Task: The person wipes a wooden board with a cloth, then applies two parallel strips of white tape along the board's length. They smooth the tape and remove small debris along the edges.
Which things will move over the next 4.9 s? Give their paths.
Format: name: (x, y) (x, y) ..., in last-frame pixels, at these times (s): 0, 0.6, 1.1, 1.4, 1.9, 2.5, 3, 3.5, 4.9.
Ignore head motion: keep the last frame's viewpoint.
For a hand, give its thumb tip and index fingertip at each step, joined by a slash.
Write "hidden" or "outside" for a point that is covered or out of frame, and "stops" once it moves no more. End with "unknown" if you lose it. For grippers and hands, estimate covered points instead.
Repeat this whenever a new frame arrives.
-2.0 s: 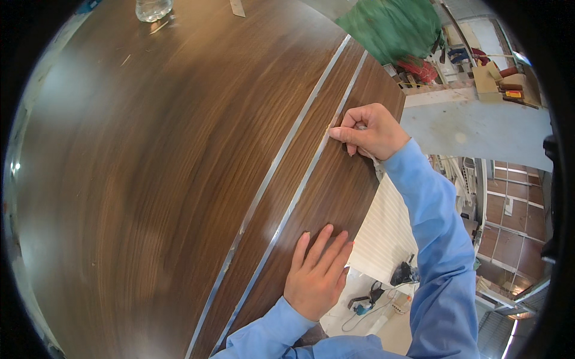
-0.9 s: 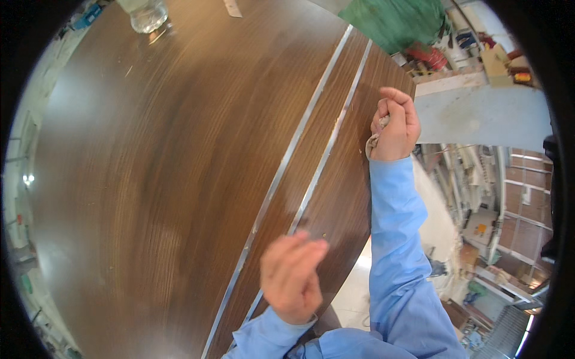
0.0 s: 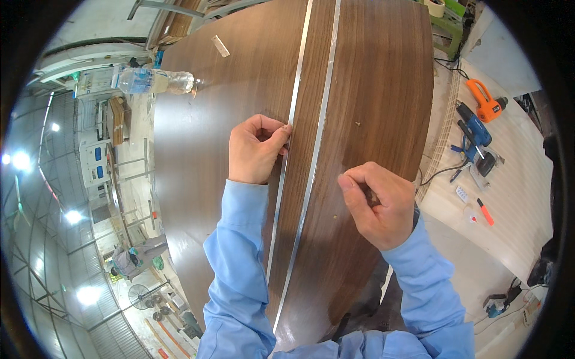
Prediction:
left hand: (287, 128)/(283, 134) (306, 120)/(296, 121) (304, 143)/(300, 147) (315, 134)/(308, 133) (314, 129)/(308, 131) (315, 122)/(308, 129) (318, 119)/(310, 128) (319, 120)/(307, 137) (314, 134)/(306, 140)
right hand: (345, 181)/(349, 184) (343, 178)/(346, 181) (349, 178)/(353, 180) (355, 175)/(358, 179) (353, 177)/(356, 182) stops

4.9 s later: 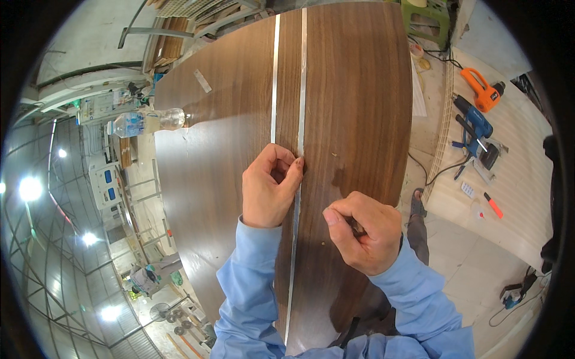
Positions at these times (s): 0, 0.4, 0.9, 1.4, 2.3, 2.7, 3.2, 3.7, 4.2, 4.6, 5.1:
small crumpled beige cloth: (358, 229) (357, 229) (363, 227) (361, 210) (356, 179) (357, 171) (352, 171) (355, 171) (363, 189) (350, 222) (349, 225)
left hand: (299, 163)/(292, 170) (298, 155)/(291, 158) (242, 155)/(250, 154) (410, 320)/(412, 313) (425, 326)/(426, 319) stops
right hand: (330, 214)/(333, 216) (329, 216)/(333, 215) (339, 210)/(337, 210) (351, 153)/(340, 131) (334, 175)/(343, 175) (333, 160)/(345, 164) (330, 164)/(340, 168) (331, 165)/(343, 171) (350, 169)/(349, 161) (338, 212)/(336, 215) (329, 214)/(338, 220)

